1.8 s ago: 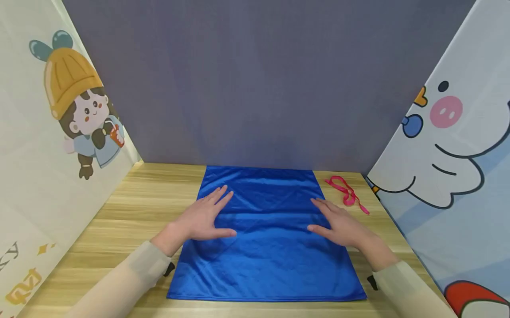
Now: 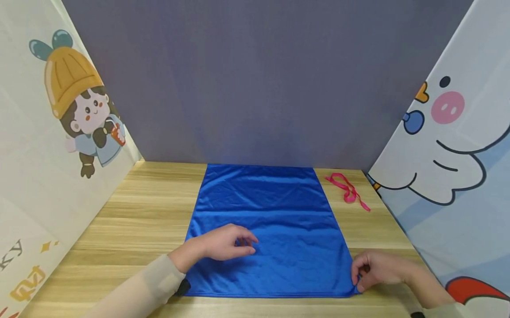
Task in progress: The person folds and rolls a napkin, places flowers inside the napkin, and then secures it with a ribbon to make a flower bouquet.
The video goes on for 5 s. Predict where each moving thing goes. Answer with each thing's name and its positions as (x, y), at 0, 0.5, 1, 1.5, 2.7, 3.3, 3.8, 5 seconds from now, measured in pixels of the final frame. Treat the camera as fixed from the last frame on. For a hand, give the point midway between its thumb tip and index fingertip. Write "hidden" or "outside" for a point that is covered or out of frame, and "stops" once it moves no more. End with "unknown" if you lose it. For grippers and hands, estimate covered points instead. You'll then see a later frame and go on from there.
blue cloth napkin: (263, 221) (263, 220) (262, 220) (260, 218) (257, 217) (253, 215) (249, 212) (233, 206)
left hand: (257, 251) (259, 251) (264, 254) (279, 269) (268, 255) (260, 243) (239, 235) (199, 222)
right hand: (361, 289) (349, 262) (335, 234) (328, 217) (312, 200) (301, 185) (285, 167) (231, 153)

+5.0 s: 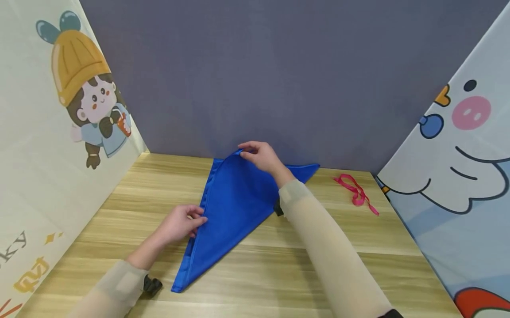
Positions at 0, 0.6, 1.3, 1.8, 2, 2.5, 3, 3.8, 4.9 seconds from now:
left hand: (206, 220) (198, 216) (202, 215) (203, 219) (204, 222) (203, 223) (229, 212) (229, 224) unknown
right hand: (241, 150) (237, 149) (243, 190) (244, 194) (247, 195) (254, 201) (253, 201) (253, 201) (231, 246)

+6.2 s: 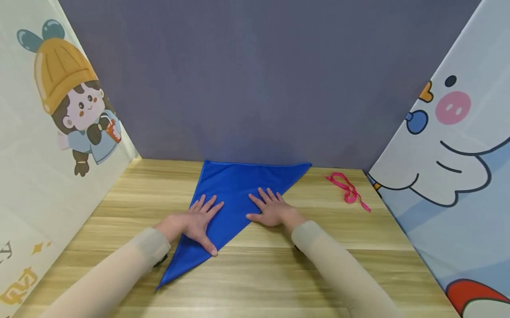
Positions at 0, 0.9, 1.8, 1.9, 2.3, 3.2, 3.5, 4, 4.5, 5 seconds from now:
blue cloth napkin: (229, 203) (229, 203) (232, 203) (235, 203) (240, 204) stops

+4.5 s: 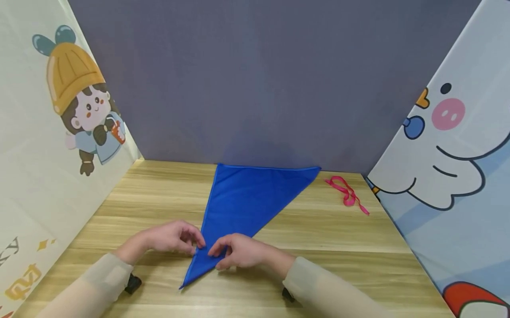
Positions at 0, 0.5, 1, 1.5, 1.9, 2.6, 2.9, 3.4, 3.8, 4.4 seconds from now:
left hand: (199, 253) (199, 253) (201, 241) (200, 246) (205, 240) (205, 247) (205, 251) (201, 258) (202, 255) (204, 243)
right hand: (214, 265) (213, 268) (214, 262) (215, 255) (216, 254) (216, 257) (217, 260) (217, 262) (217, 262) (218, 258)

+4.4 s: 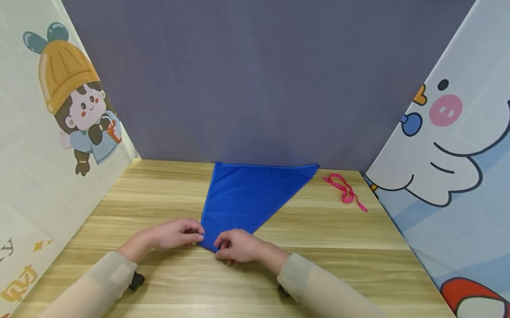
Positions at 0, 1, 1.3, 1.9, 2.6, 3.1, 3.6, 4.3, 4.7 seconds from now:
left hand: (202, 242) (206, 238) (207, 239) (203, 250) (206, 246) (207, 240) (210, 235) (213, 232) (213, 236)
right hand: (216, 257) (220, 253) (220, 256) (221, 262) (222, 262) (225, 258) (227, 254) stops

